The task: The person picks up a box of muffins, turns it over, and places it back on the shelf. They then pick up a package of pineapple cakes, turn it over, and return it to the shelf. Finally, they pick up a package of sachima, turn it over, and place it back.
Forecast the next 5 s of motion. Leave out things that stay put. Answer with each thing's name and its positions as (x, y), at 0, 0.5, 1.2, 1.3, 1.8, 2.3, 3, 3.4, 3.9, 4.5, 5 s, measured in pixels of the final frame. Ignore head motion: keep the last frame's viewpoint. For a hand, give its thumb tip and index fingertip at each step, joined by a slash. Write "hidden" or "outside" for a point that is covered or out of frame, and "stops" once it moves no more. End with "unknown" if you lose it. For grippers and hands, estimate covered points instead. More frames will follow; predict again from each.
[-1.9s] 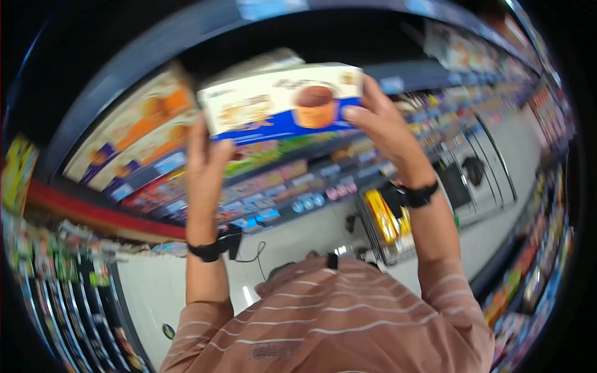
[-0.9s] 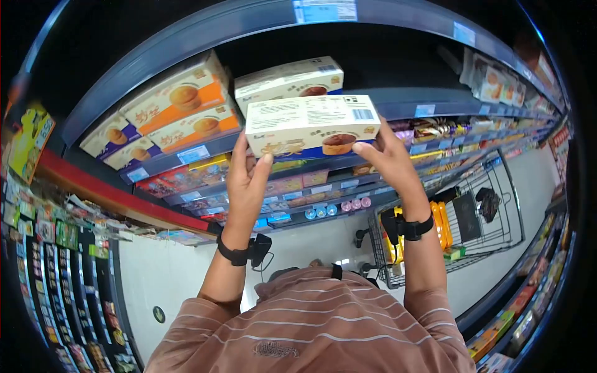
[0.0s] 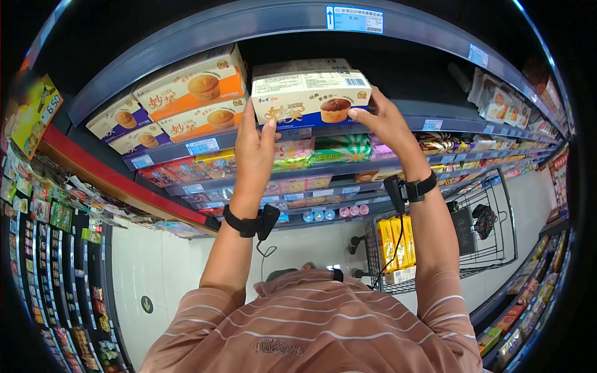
white and blue chocolate muffin box: (311, 100) (309, 98) (304, 94) stops
white and blue chocolate muffin box: (402, 275) (402, 275) (402, 275) (402, 275) (402, 275) (402, 275) (402, 275) (402, 275) (402, 275) (414, 273) (438, 237)
left hand: (273, 122)/(256, 101) (278, 132)/(250, 107) (281, 136)/(258, 112) (281, 138)/(259, 113) (278, 141)/(261, 117) (298, 185)/(292, 170) (358, 228)/(354, 222) (351, 241)/(344, 235) (353, 245)/(344, 241) (356, 234)/(351, 228) (366, 231)/(364, 222)
right hand: (351, 112)/(355, 84) (348, 109)/(353, 81) (343, 101)/(349, 81) (341, 102)/(347, 82) (344, 108)/(346, 88) (429, 156)/(427, 147) (431, 253)/(430, 256) (413, 264)/(415, 260) (408, 267)/(410, 273) (424, 262)/(425, 267) (450, 234)/(445, 242)

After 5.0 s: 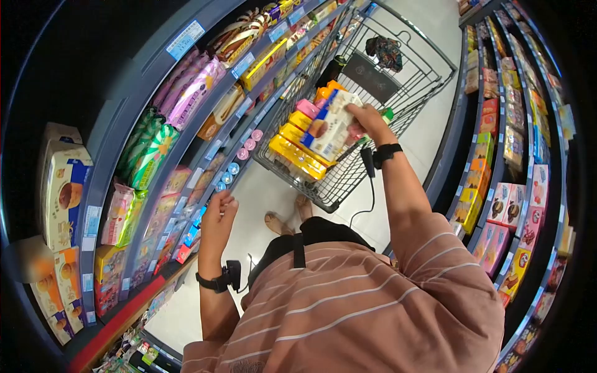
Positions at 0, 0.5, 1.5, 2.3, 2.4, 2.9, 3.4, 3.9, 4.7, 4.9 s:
white and blue chocolate muffin box: (332, 124) (255, 167) (174, 234) (148, 213) (158, 212) (198, 212) (206, 216) (215, 222) (201, 222) (172, 229)
left hand: (235, 204)/(229, 194) (206, 208)/(209, 178) (149, 256)/(157, 229) (164, 233)/(161, 198) (176, 230)/(168, 195) (148, 263)/(141, 227) (165, 274)/(150, 239) (183, 281)/(165, 252) (159, 277)/(152, 249) (157, 284)/(135, 257)
right hand: (347, 106)/(350, 115) (293, 135)/(292, 116) (207, 163)/(207, 160) (228, 197)/(210, 170) (232, 193)/(214, 161) (268, 160)/(239, 139) (273, 146)/(247, 130) (272, 144)/(246, 134) (258, 136)/(235, 145) (240, 146)/(221, 150)

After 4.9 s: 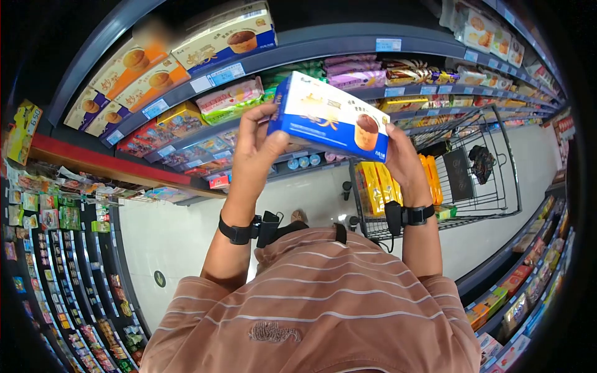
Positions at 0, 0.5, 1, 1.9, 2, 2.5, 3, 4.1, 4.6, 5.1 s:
white and blue chocolate muffin box: (330, 117) (327, 111) (326, 113) (319, 88) (319, 84) (289, 44) (238, 13) (208, 13) stops
left hand: (286, 132)/(277, 109) (313, 146)/(302, 105) (309, 143)/(303, 103) (249, 99)/(253, 80) (247, 94)/(252, 76) (209, 67)/(218, 47) (175, 52)/(179, 36) (180, 73)/(173, 59) (206, 68)/(201, 53) (249, 45)/(247, 31)
right hand: (388, 124)/(370, 118) (359, 114)/(343, 114) (354, 113)/(338, 112) (382, 98)/(373, 86) (385, 97)/(378, 83) (357, 56)/(363, 31) (292, 3)/outside outside outside outside

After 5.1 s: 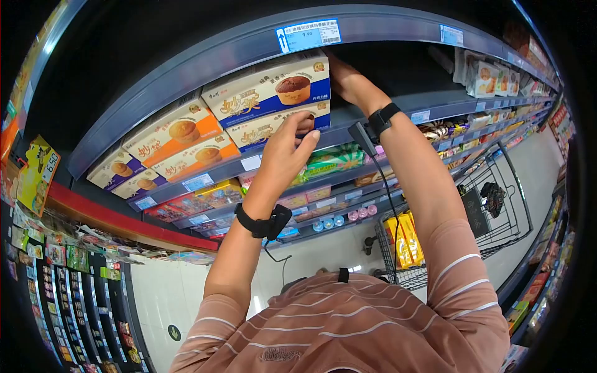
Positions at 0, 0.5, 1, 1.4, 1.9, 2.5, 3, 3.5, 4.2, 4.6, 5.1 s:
left hand: (316, 133)/(309, 115) (320, 128)/(315, 115) (330, 131)/(321, 112) (326, 130)/(319, 117) (314, 115)/(313, 121) (234, 145)/(218, 128) (237, 139)/(216, 122) (238, 150)/(219, 135) (249, 153)/(227, 130) (254, 158)/(236, 135) (329, 215)/(328, 200)
right hand: (318, 48)/(306, 59) (310, 59)/(301, 69) (312, 68)/(305, 75) (308, 69)/(302, 76) (310, 64)/(298, 73) (355, 58)/(325, 64) (358, 69)/(328, 72) (348, 64)/(327, 66) (333, 51)/(312, 52) (346, 55)/(321, 57) (361, 185)/(350, 183)

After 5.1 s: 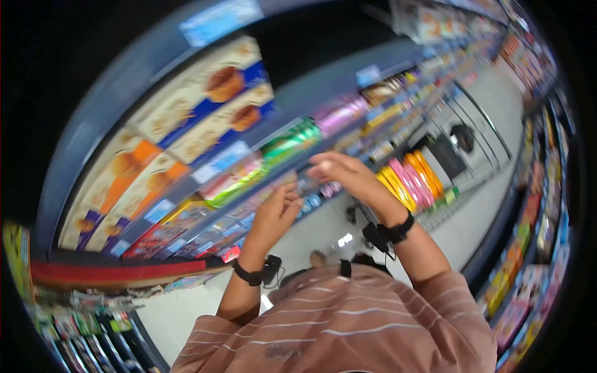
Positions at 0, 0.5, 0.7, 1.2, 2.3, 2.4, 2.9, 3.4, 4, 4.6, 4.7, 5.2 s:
green pineapple cake package: (449, 197) (449, 197) (449, 197) (449, 197) (443, 196) (444, 195) (444, 196) (449, 159) (427, 160) (405, 151) stops
left hand: (301, 203)/(295, 187) (347, 216)/(338, 204) (379, 211)/(369, 199) (405, 219)/(392, 213) (399, 219)/(387, 216) (398, 220)/(386, 217) (397, 219)/(384, 216) (404, 186)/(393, 177) (411, 151)/(398, 143) (385, 152)/(374, 145) (384, 153)/(374, 146) (382, 156)/(375, 148)
right hand: (324, 163)/(313, 163) (418, 194)/(412, 194) (452, 170)/(447, 172) (446, 184)/(443, 188) (435, 196)/(438, 198) (436, 196)/(440, 197) (445, 186)/(446, 191) (460, 158)/(451, 155) (445, 147)/(429, 144) (434, 147)/(418, 143) stops

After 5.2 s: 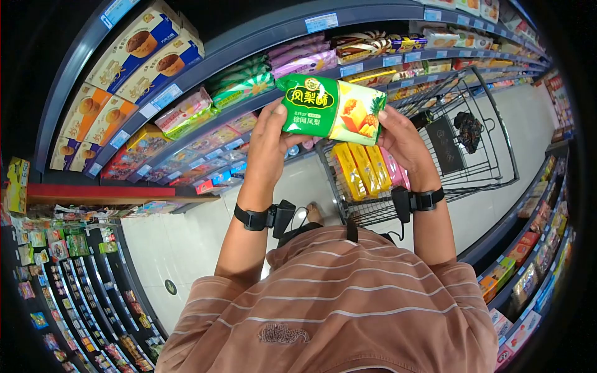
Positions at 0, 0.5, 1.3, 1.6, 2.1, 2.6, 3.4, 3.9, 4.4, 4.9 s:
green pineapple cake package: (332, 110) (328, 108) (321, 107) (318, 109) (317, 110) (321, 116) (302, 82) (284, 91) (280, 81) (282, 71)
left hand: (281, 107)/(292, 99) (279, 108)/(288, 98) (266, 108)/(279, 98) (269, 111)/(282, 101) (276, 115)/(289, 112) (262, 102)/(295, 121) (263, 106)/(247, 83) (255, 119)/(245, 88) (254, 110)/(242, 79) (254, 98)/(246, 74)
right hand: (381, 111)/(366, 102) (381, 109)/(365, 100) (376, 104)/(362, 97) (373, 105)/(359, 97) (365, 91)/(355, 80) (368, 86)/(345, 97) (354, 78)/(345, 65) (331, 98)/(324, 62) (327, 90)/(318, 52) (325, 80)/(323, 45)

